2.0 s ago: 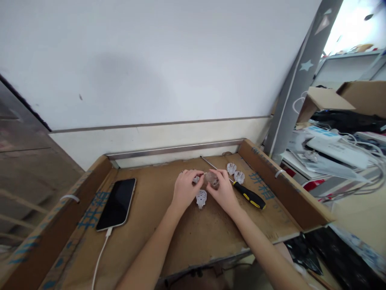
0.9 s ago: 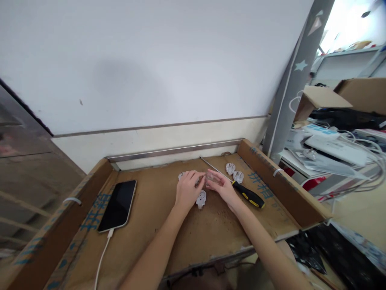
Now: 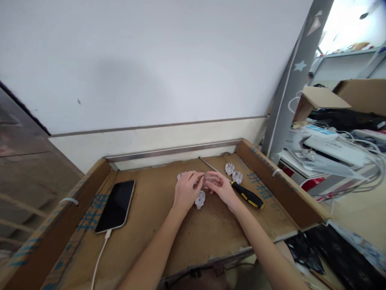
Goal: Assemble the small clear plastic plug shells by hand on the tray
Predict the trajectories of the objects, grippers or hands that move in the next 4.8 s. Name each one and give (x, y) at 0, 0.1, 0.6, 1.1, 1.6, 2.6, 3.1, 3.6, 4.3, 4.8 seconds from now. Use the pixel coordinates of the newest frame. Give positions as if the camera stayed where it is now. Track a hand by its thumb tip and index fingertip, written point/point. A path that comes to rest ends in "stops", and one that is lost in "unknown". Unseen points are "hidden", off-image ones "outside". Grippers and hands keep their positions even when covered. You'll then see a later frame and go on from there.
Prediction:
clear plastic plug shell: (209, 179) (210, 179) (222, 171) (214, 172) (211, 177) (211, 175) (213, 176) (213, 177) (211, 177) (210, 175)
left hand: (201, 178)/(204, 176) (202, 179)/(206, 175) (213, 191)/(215, 188) (194, 172)/(196, 167) (202, 178)/(204, 176) (204, 177)/(203, 177) (204, 179)/(204, 179) (204, 179)/(203, 180) (203, 177)/(202, 177) (197, 175)/(197, 172)
right hand: (207, 179)/(206, 174) (207, 179)/(206, 174) (222, 169)/(224, 165) (213, 174)/(216, 167) (207, 181)/(209, 169) (207, 179)/(210, 168) (208, 181)/(209, 169) (209, 182)/(208, 169) (207, 182)/(209, 170) (209, 180)/(212, 169)

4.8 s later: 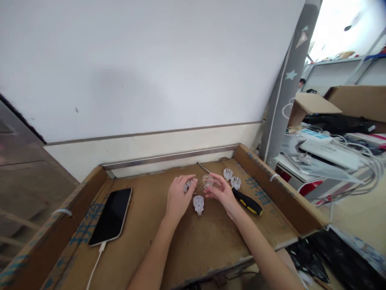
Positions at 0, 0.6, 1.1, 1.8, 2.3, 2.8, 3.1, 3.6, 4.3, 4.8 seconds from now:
left hand: (195, 182)/(196, 178) (194, 192)/(196, 192) (197, 192)/(195, 192) (202, 187)/(203, 185) (202, 187)/(205, 184) (202, 185)/(200, 186) (202, 184)/(199, 186) (202, 185)/(200, 186) (204, 184)/(202, 184) (151, 188)/(137, 177)
right hand: (207, 187)/(210, 175) (209, 184)/(212, 173) (208, 186)/(210, 174) (204, 191)/(205, 177) (204, 191)/(204, 177) (204, 193)/(203, 177) (205, 193)/(203, 177) (205, 192)/(202, 177) (203, 190)/(202, 177) (205, 188)/(206, 176)

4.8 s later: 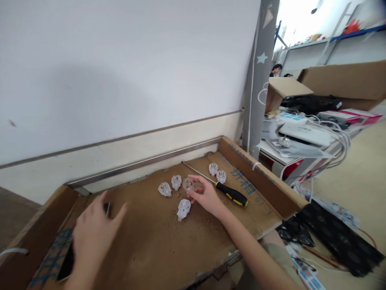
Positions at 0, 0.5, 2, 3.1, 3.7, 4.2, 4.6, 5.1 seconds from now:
clear plastic plug shell: (192, 185) (193, 186) (192, 193) (200, 182) (199, 183) (190, 191) stops
white plastic plug base: (184, 209) (184, 209) (184, 209) (185, 205) (196, 203) (187, 191) stops
right hand: (188, 192)/(188, 178) (189, 193)/(188, 179) (193, 185)/(188, 188) (201, 175)/(198, 176) (198, 179)/(197, 178) (192, 186)/(191, 184) stops

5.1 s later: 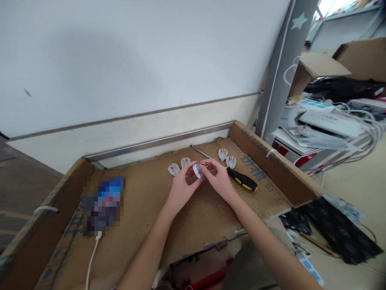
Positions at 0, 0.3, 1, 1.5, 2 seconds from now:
left hand: (202, 178)/(198, 163) (199, 174)/(196, 162) (195, 167)/(194, 164) (194, 169)/(194, 170) (194, 168)/(195, 171)

